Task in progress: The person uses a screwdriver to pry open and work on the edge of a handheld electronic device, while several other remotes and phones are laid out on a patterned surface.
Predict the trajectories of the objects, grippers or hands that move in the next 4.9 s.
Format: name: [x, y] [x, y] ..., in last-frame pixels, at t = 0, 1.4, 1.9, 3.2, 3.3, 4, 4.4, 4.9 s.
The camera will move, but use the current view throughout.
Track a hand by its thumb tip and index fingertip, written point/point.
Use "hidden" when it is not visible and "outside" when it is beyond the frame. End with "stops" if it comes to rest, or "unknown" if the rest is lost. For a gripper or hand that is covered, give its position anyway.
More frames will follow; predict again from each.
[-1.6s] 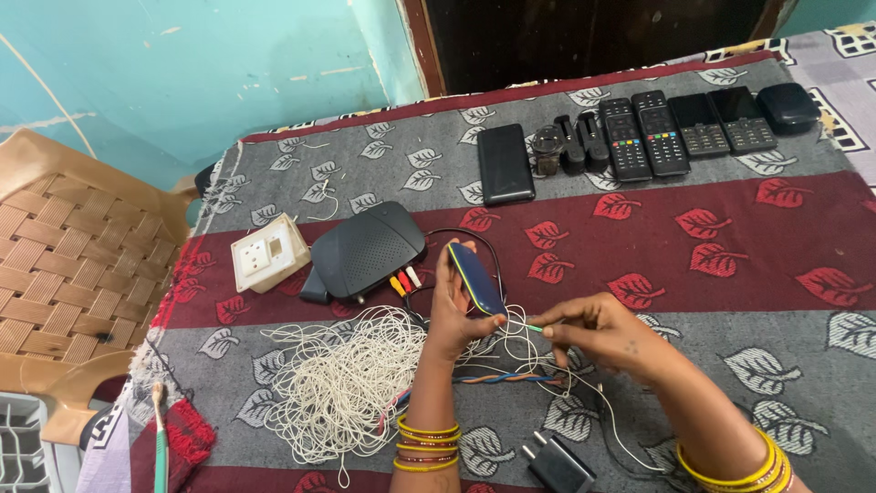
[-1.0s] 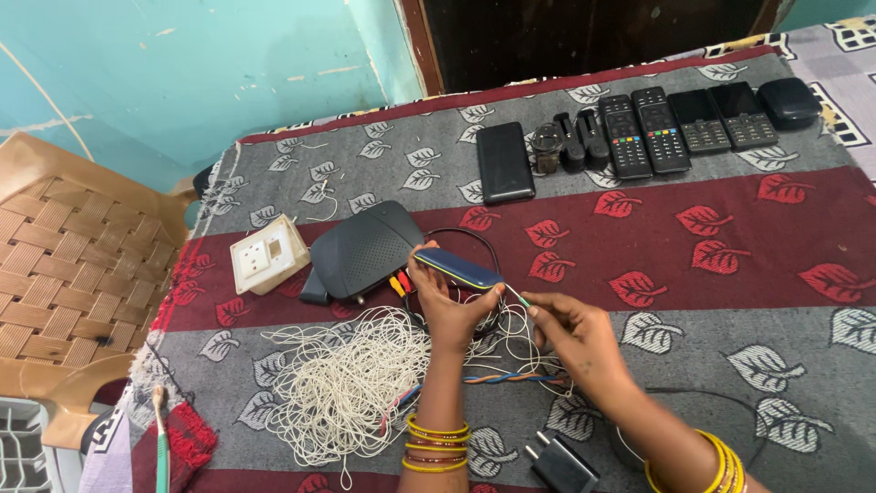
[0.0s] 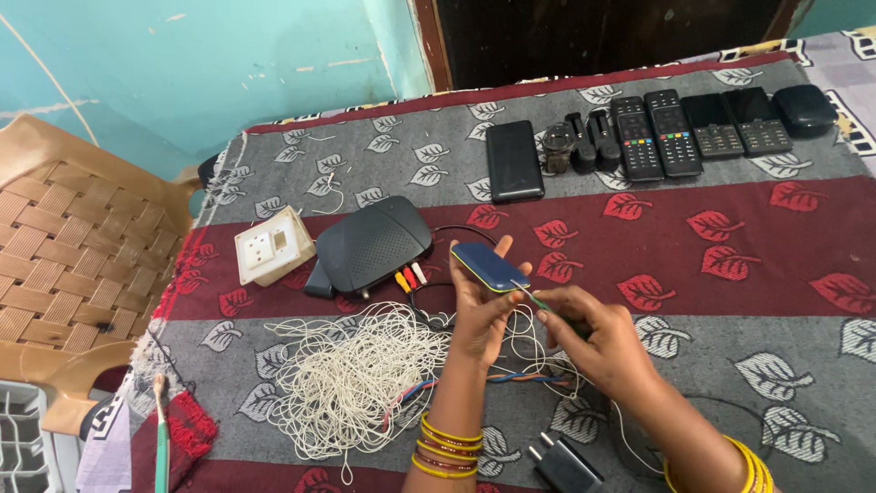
left hand: [519, 298]/[458, 239] [495, 293]/[449, 229] [497, 282]/[445, 239] [508, 291]/[443, 236] [506, 284]/[441, 238] [514, 281]/[458, 246] [516, 282]/[476, 244] [494, 277]/[460, 243]

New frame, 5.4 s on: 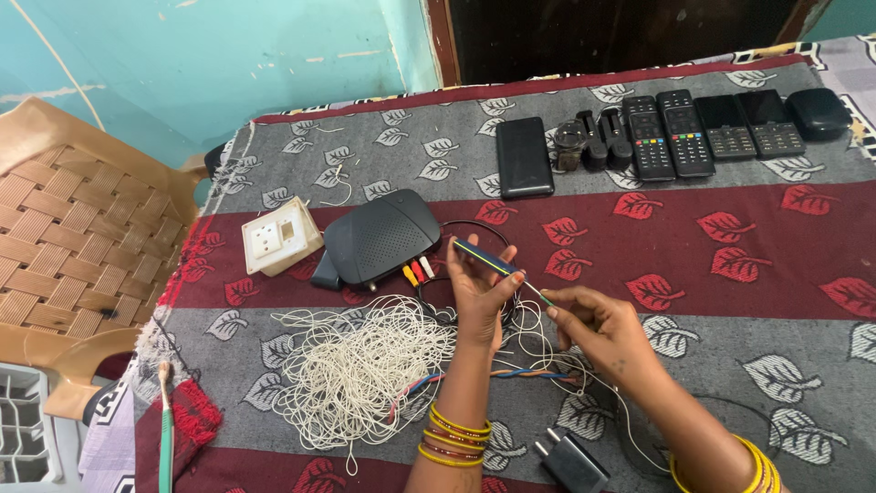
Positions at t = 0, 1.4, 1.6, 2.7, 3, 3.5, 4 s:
blue phone with yellow trim: [487, 260] [485, 263] [476, 257] [505, 262] [512, 267] [513, 270] [505, 265]
small green screwdriver: [547, 301] [545, 294] [613, 255] [541, 305] [550, 314] [552, 312] [540, 299]
left hand: [520, 279]/[460, 234] [522, 271]/[447, 254] [451, 266]/[472, 249] [494, 276]/[497, 236] [497, 279]/[513, 235] [500, 279]/[516, 240] [506, 274]/[502, 250]
right hand: [552, 316]/[543, 297] [549, 306]/[546, 289] [611, 269]/[612, 255] [545, 321]/[539, 300] [549, 325]/[541, 305] [553, 325]/[541, 304] [545, 314]/[538, 301]

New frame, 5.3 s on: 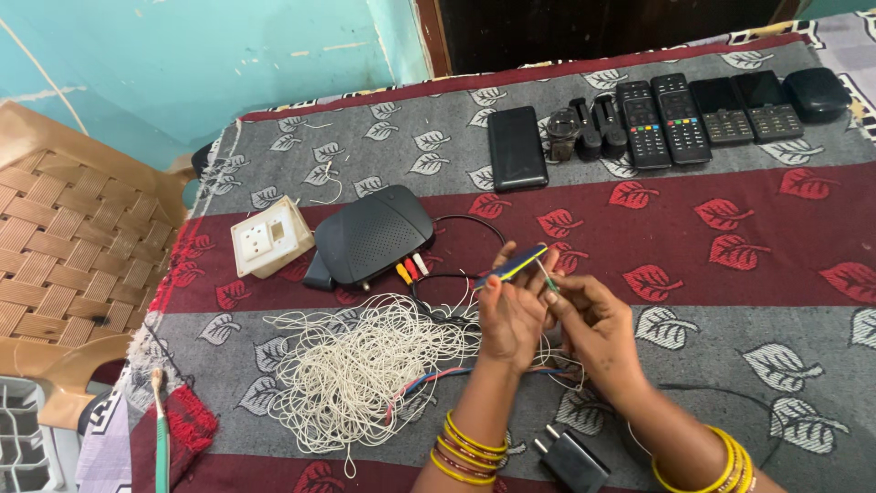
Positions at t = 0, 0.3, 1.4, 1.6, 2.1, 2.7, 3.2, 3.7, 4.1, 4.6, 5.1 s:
blue phone with yellow trim: [512, 266] [506, 265] [495, 262] [497, 262] [498, 263] [505, 264] [503, 264] [506, 270] [504, 267] [494, 263] [491, 264]
left hand: [489, 278]/[513, 245] [487, 282]/[509, 230] [473, 287]/[493, 225] [461, 281]/[503, 225] [463, 279]/[505, 225] [479, 281]/[511, 228] [488, 274]/[506, 236] [463, 283]/[512, 248] [455, 277]/[505, 239] [446, 274]/[500, 233] [451, 280]/[494, 230]
right hand: [558, 299]/[554, 283] [548, 308]/[541, 290] [550, 311]/[543, 293] [554, 309]/[546, 288] [552, 309]/[545, 288] [560, 305]/[554, 288] [544, 309]/[540, 300] [541, 306]/[538, 294] [550, 301]/[547, 284] [553, 301]/[548, 281] [557, 297]/[553, 281]

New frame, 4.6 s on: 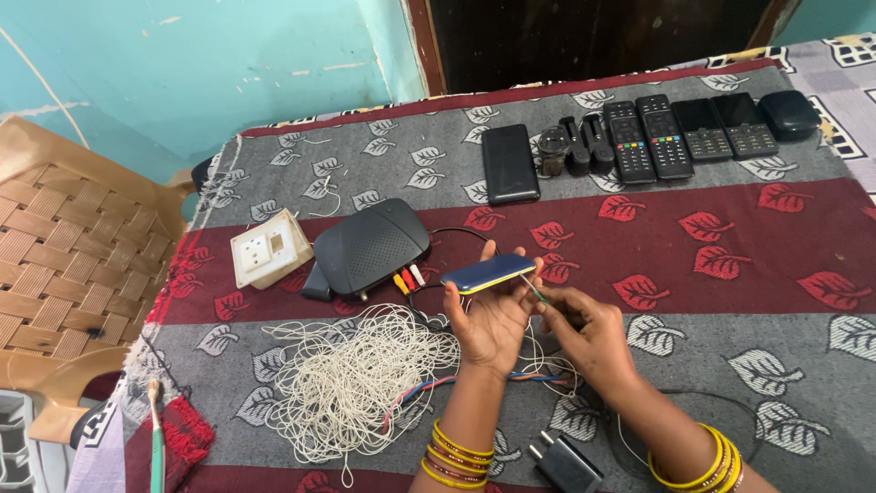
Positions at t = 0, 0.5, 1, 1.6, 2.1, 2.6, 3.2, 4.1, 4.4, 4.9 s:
blue phone with yellow trim: [487, 273] [484, 274] [493, 276] [530, 290] [499, 272] [556, 297] [550, 291] [541, 291] [558, 314] [534, 276]
small green screwdriver: [541, 296] [547, 294] [561, 301] [585, 261] [556, 292] [593, 302] [600, 295] [591, 298] [615, 280] [600, 264]
left hand: [441, 284]/[493, 243] [446, 289]/[487, 241] [474, 290]/[498, 243] [487, 297]/[535, 255] [452, 282]/[505, 247] [527, 282]/[577, 302] [546, 299]/[539, 264] [541, 298]/[526, 268] [550, 306]/[537, 275] [530, 287]/[505, 254]
right hand: [545, 310]/[540, 290] [549, 306]/[545, 290] [558, 307]/[552, 289] [584, 276]/[579, 266] [559, 310]/[553, 289] [548, 325]/[552, 277] [559, 309]/[596, 315] [552, 304]/[581, 315] [556, 299]/[581, 310] [603, 268]/[599, 293]

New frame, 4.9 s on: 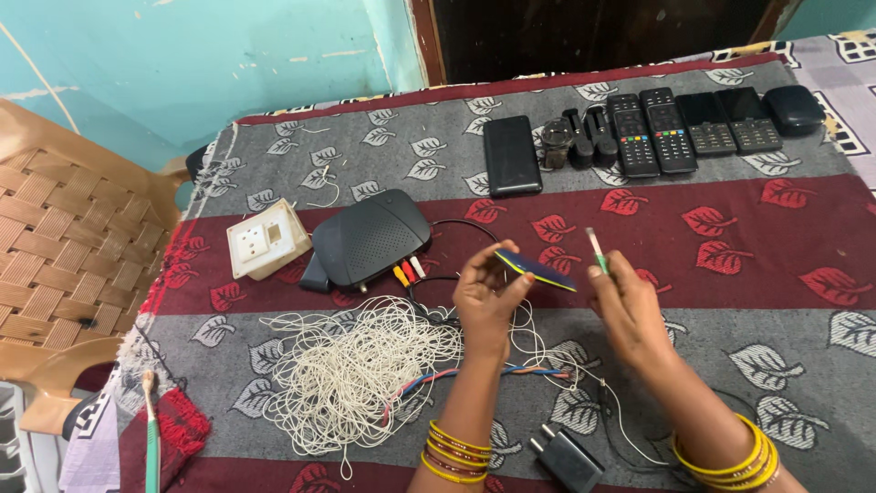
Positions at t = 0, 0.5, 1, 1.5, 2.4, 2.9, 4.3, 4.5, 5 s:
blue phone with yellow trim: [535, 270] [514, 269] [516, 267] [521, 266] [531, 272] [509, 264] [552, 281] [555, 286] [559, 296]
small green screwdriver: [601, 259] [548, 294] [555, 292] [546, 331] [539, 305] [580, 279] [599, 289] [603, 287] [603, 295]
left hand: [531, 281]/[505, 248] [511, 272]/[485, 242] [517, 274]/[489, 243] [527, 275]/[497, 251] [526, 280]/[499, 263] [499, 269]/[477, 244] [554, 293]/[535, 263] [558, 307]/[537, 255] [566, 319]/[556, 269]
right hand: [604, 263]/[599, 288] [550, 307]/[551, 290] [556, 302]/[555, 280] [539, 308]/[522, 311] [538, 309]/[522, 307] [562, 293]/[562, 308] [575, 283]/[576, 286] [571, 290]/[586, 293] [574, 308]/[587, 295]

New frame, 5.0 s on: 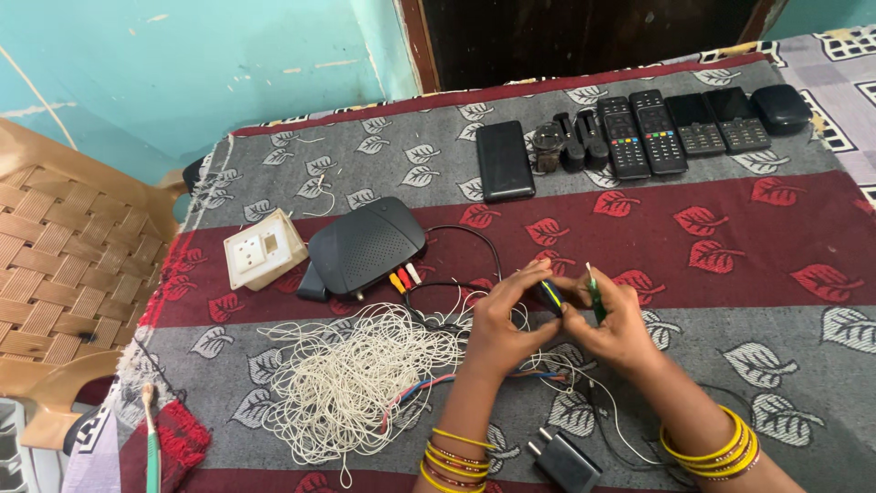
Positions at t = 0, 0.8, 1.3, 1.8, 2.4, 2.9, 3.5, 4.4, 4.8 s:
blue phone with yellow trim: [552, 297] [540, 291] [516, 278] [499, 265] [494, 271] [497, 272] [508, 278] [499, 270] [499, 268]
small green screwdriver: [595, 294] [583, 293] [589, 289] [591, 259] [558, 298] [560, 299] [565, 306] [553, 294] [564, 292]
left hand: [559, 320]/[548, 270] [540, 322]/[537, 262] [480, 264]/[476, 241] [502, 271]/[472, 246] [512, 276]/[476, 249] [519, 279]/[485, 254] [535, 292]/[504, 256] [519, 274]/[493, 257] [506, 272]/[481, 252]
right hand: [567, 309]/[580, 295] [546, 317]/[551, 273] [544, 314]/[576, 294] [595, 263]/[586, 283] [557, 301]/[553, 284] [559, 302]/[556, 288] [566, 308]/[559, 302] [553, 297]/[551, 283] [560, 295]/[555, 287]

